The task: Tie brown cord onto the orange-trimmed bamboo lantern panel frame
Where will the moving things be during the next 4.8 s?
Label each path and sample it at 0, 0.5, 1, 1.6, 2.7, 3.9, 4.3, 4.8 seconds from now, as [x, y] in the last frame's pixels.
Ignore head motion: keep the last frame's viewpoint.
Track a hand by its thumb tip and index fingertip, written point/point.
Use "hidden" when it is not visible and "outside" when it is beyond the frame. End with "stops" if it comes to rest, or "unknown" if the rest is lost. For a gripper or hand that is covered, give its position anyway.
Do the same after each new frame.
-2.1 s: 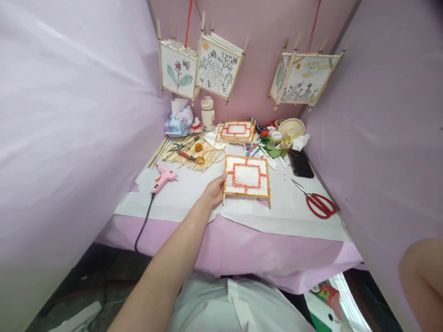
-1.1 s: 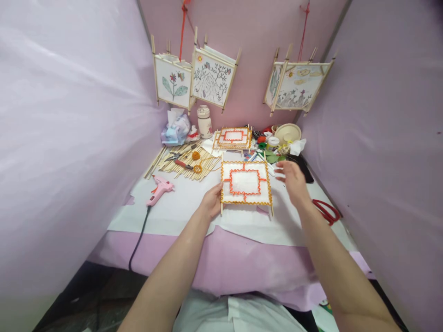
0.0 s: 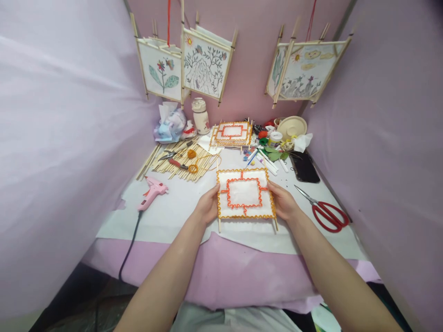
left hand: [222, 186]/[233, 184] [222, 186]/[234, 183] [225, 187]/[239, 186] [225, 187]/[238, 184] [226, 187]/[240, 185] [226, 186]/[240, 187] [216, 183]/[209, 171] [222, 187]/[215, 173]
right hand: [264, 186]/[259, 180] [265, 185]/[257, 182] [266, 185]/[252, 187] [266, 184]/[252, 187] [269, 182]/[253, 187] [270, 180]/[253, 185] [263, 183]/[268, 173] unknown

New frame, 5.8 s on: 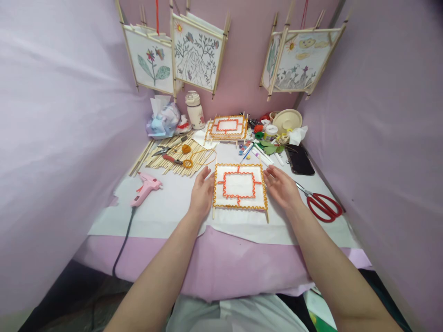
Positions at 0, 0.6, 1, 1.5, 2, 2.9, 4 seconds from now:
orange-trimmed bamboo lantern panel: [239, 185] [251, 180] [234, 158] [236, 169] [234, 165] [234, 160] [235, 161]
left hand: [214, 178]/[209, 167] [229, 187]/[231, 184] [217, 176]/[217, 173] [215, 179]/[217, 178] [213, 182]/[213, 176] stops
right hand: [272, 170]/[271, 168] [273, 170]/[270, 161] [265, 174]/[260, 166] [259, 178]/[254, 177] [260, 178]/[255, 175] stops

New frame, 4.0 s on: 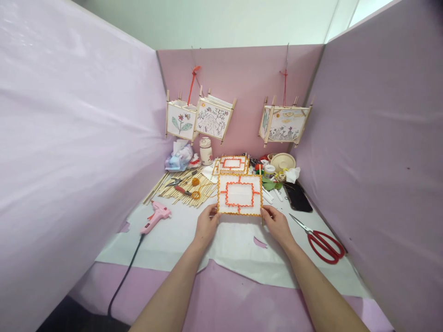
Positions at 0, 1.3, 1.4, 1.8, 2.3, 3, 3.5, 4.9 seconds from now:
orange-trimmed bamboo lantern panel: [239, 195] [242, 221] [242, 221] [242, 221] [242, 221] [243, 211] [246, 213] [241, 215]
left hand: [220, 213]/[219, 205] [216, 210]/[217, 208] [216, 210]/[216, 208] [218, 212]/[218, 207] [215, 211]/[216, 207] [220, 211]/[218, 202] [225, 210]/[230, 206] [223, 209]/[222, 203]
right hand: [262, 209]/[259, 209] [270, 205]/[267, 209] [270, 205]/[267, 209] [267, 207]/[263, 211] [268, 208]/[264, 210] [266, 207]/[267, 201] [268, 208]/[270, 200] [265, 208]/[265, 201]

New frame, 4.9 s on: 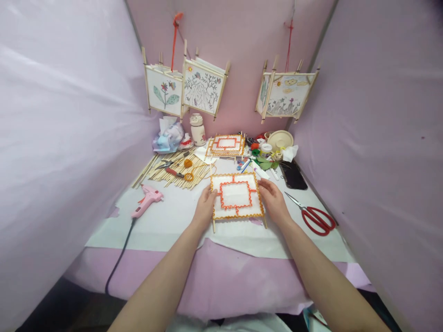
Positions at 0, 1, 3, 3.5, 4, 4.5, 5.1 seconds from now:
stack of trimmed lantern panels: [226, 145] [226, 145] [212, 144] [218, 150] stops
brown cord bundle: hidden hidden [239, 138] [237, 136] [243, 132] [234, 139] [239, 121]
left hand: [216, 190]/[216, 184] [218, 196]/[215, 182] [218, 198]/[219, 193] stops
right hand: [260, 187]/[260, 180] [259, 188]/[257, 186] [224, 138]/[223, 137] [231, 146]/[232, 142] [245, 130]/[244, 130] [232, 136]/[234, 137] [245, 113]/[243, 113]

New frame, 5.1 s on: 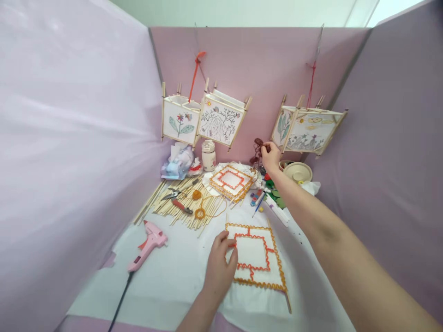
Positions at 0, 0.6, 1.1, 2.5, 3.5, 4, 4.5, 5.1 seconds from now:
brown cord bundle: [258, 154] [296, 158] [218, 282] [201, 265] [190, 292] [202, 295] [197, 258] [205, 253]
left hand: [232, 249]/[237, 244] [231, 249]/[229, 235] [214, 257]/[217, 253] [192, 253]/[197, 245] [193, 256]/[182, 248] [258, 268]/[252, 241] [225, 218]/[223, 221] [212, 225]/[213, 223]
right hand: [265, 146]/[262, 145] [305, 142]/[306, 142] [247, 299]/[240, 286] [349, 238]/[353, 241] [322, 235]/[322, 242] [272, 262]/[268, 264] [251, 226]/[246, 229] [251, 225]/[247, 223]

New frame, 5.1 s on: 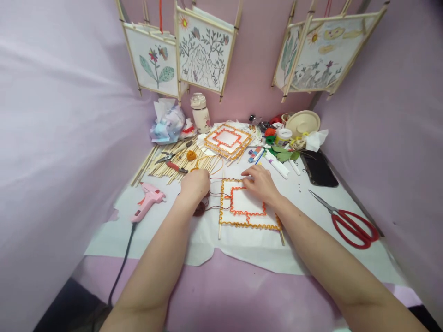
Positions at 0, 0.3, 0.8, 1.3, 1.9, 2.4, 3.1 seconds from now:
brown cord bundle: [198, 204] [188, 201] stops
left hand: [205, 180]/[207, 180] [216, 177]/[217, 172] [221, 176]/[225, 175] [224, 180]/[227, 183] stops

